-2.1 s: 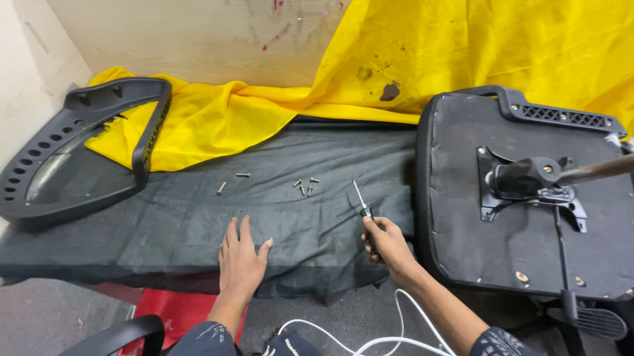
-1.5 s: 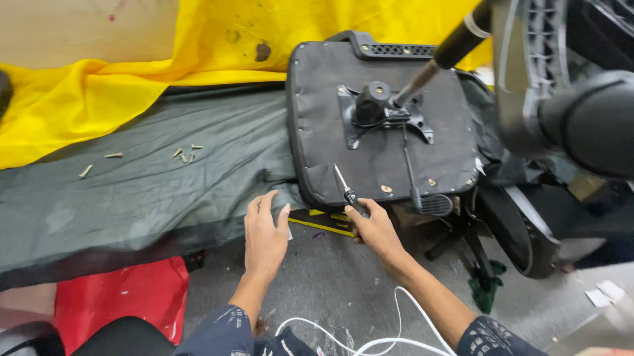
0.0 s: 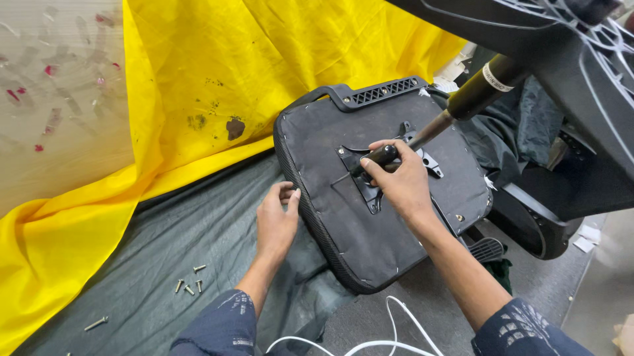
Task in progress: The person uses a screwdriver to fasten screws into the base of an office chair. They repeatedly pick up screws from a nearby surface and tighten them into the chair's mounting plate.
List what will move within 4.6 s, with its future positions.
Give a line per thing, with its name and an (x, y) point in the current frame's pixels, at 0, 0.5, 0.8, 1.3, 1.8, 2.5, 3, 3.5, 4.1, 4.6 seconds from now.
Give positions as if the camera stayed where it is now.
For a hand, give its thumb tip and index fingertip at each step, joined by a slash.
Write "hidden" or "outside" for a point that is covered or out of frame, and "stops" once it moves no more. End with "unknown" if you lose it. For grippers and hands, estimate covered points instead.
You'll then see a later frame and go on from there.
black-handled screwdriver: (369, 161) (385, 121) (372, 117) (368, 112) (366, 109) (371, 105) (369, 100) (365, 99) (366, 103) (375, 112)
left hand: (297, 190)/(290, 185) (376, 15)/outside outside (327, 152)/(326, 140) (344, 145)/(343, 139) (337, 144)/(339, 138) (341, 142)/(339, 134) (340, 141)/(336, 136) (338, 143)/(333, 138) (348, 139)/(348, 129)
right hand: (364, 162)/(371, 150) (368, 123)/(378, 116) (373, 108)/(384, 101) (367, 107)/(381, 92) (359, 99)/(375, 89) (366, 96)/(390, 90) (376, 96)/(385, 66) (365, 84)/(381, 67) (375, 97)/(382, 73) (383, 98)/(407, 92)

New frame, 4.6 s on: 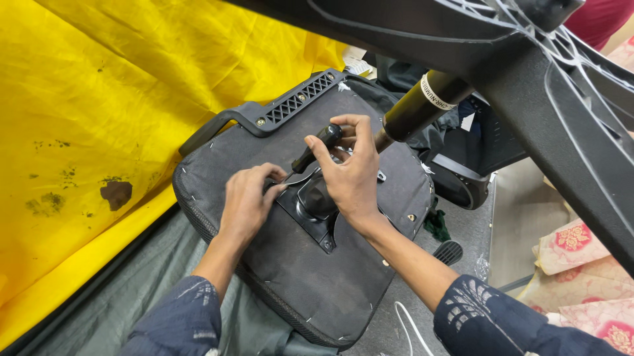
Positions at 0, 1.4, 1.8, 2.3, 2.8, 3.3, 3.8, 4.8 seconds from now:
black-handled screwdriver: (307, 156) (289, 144) (298, 147) (297, 145) (300, 150) (300, 161) (309, 175) (311, 163)
left hand: (285, 186)/(280, 175) (290, 180)/(287, 168) (290, 179)/(292, 162) (288, 180)/(290, 164) (295, 180)/(290, 165) (284, 231)/(276, 198) (290, 226)/(277, 192) (288, 239)/(276, 193)
right hand: (309, 138)/(333, 122) (271, 145)/(297, 147) (281, 142)/(307, 132) (279, 144)/(301, 136) (301, 149)/(300, 124) (295, 126)/(303, 117) (305, 179)/(322, 182) (304, 159)/(311, 167)

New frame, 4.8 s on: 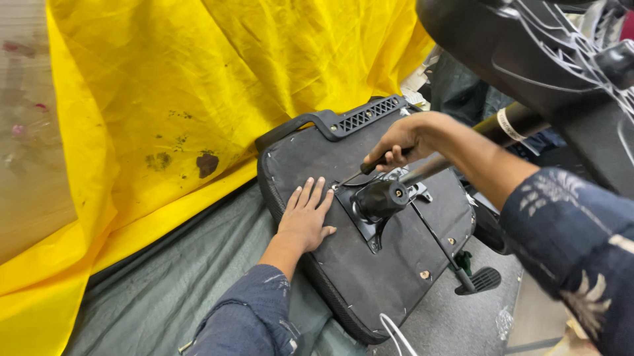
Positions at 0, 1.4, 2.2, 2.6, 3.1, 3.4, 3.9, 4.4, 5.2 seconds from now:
black-handled screwdriver: (371, 166) (352, 177) (357, 158) (358, 157) (360, 158) (363, 160) (361, 152) (360, 158) (362, 162)
left hand: (333, 231)/(330, 189) (344, 201)/(332, 174) (341, 184)/(338, 179) (344, 182)/(339, 174) (345, 181)/(337, 177) (345, 182)/(336, 177) (340, 184)/(340, 175) (342, 188)/(338, 178) (339, 188)/(335, 183)
right hand: (365, 162)/(369, 170) (360, 177)/(356, 171) (342, 139)/(376, 159) (366, 163)/(362, 150) (361, 150)/(373, 154) (373, 171)/(364, 154) (348, 136)/(364, 141) (359, 147)/(367, 146) (354, 146)/(384, 160)

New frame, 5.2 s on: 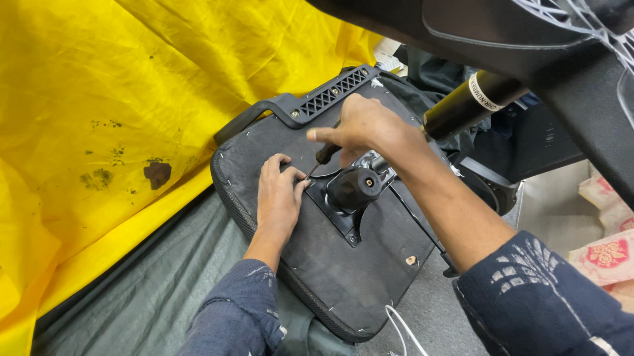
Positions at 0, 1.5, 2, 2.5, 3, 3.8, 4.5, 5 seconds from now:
black-handled screwdriver: (325, 154) (280, 221) (274, 226) (276, 214) (291, 194) (312, 202) (307, 181) (314, 195)
left hand: (307, 184)/(301, 179) (282, 333)/(257, 299) outside outside outside (255, 345)/(230, 319) outside outside/(216, 331)
right hand: (314, 137)/(350, 149) (283, 236)/(285, 212) (277, 239)/(282, 229) (275, 226)/(281, 220) (288, 204)/(293, 211) (306, 212)/(315, 203) (295, 185)/(293, 191) (305, 205)/(311, 204)

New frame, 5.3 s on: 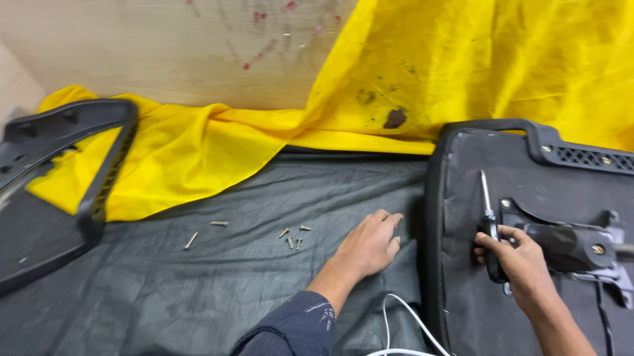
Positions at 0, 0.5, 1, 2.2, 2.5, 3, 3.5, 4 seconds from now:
black-handled screwdriver: (490, 226) (482, 230) (477, 210) (511, 265) (553, 247) (556, 183) (558, 153) (572, 148)
small silver screw: (506, 204) (506, 204) (506, 204) (506, 204) (506, 204) (495, 185) (492, 180) (490, 179)
left hand: (397, 242)/(399, 215) (410, 262)/(408, 238) outside (368, 188)/(384, 198) (455, 216)/(451, 208) (493, 198)/(500, 176) (495, 182)/(494, 178) (488, 186)/(491, 176)
right hand: (481, 237)/(488, 230) (470, 236)/(481, 230) (457, 196)/(457, 200) (502, 275)/(505, 266) (560, 262)/(580, 253) (550, 178)/(592, 170) (560, 134)/(602, 124) (580, 133)/outside

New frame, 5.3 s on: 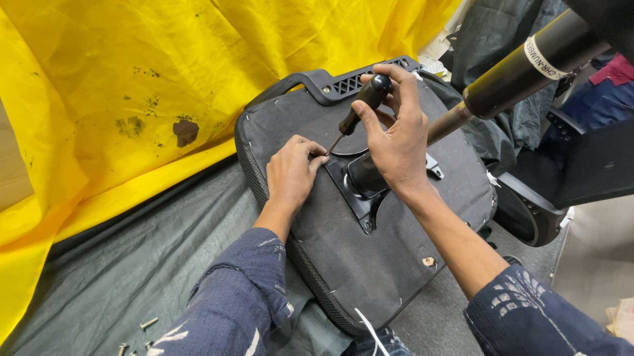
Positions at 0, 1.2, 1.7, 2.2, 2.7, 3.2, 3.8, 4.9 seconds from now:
black-handled screwdriver: (357, 114) (369, 127) (363, 121) (370, 124) (365, 115) (346, 120) (365, 120) (352, 133)
left hand: (326, 159)/(324, 154) (333, 165)/(323, 163) (331, 163)/(330, 150) (330, 161)/(324, 157) (331, 166)/(324, 160) (339, 186)/(325, 157) (315, 244)/(302, 206) (321, 261)/(293, 221)
right hand: (355, 106)/(376, 70) (360, 115)/(373, 95) (344, 115)/(355, 102) (357, 108)/(373, 96) (352, 103)/(366, 95) (340, 90)/(354, 80) (369, 106)/(391, 80) (349, 131)/(381, 102)

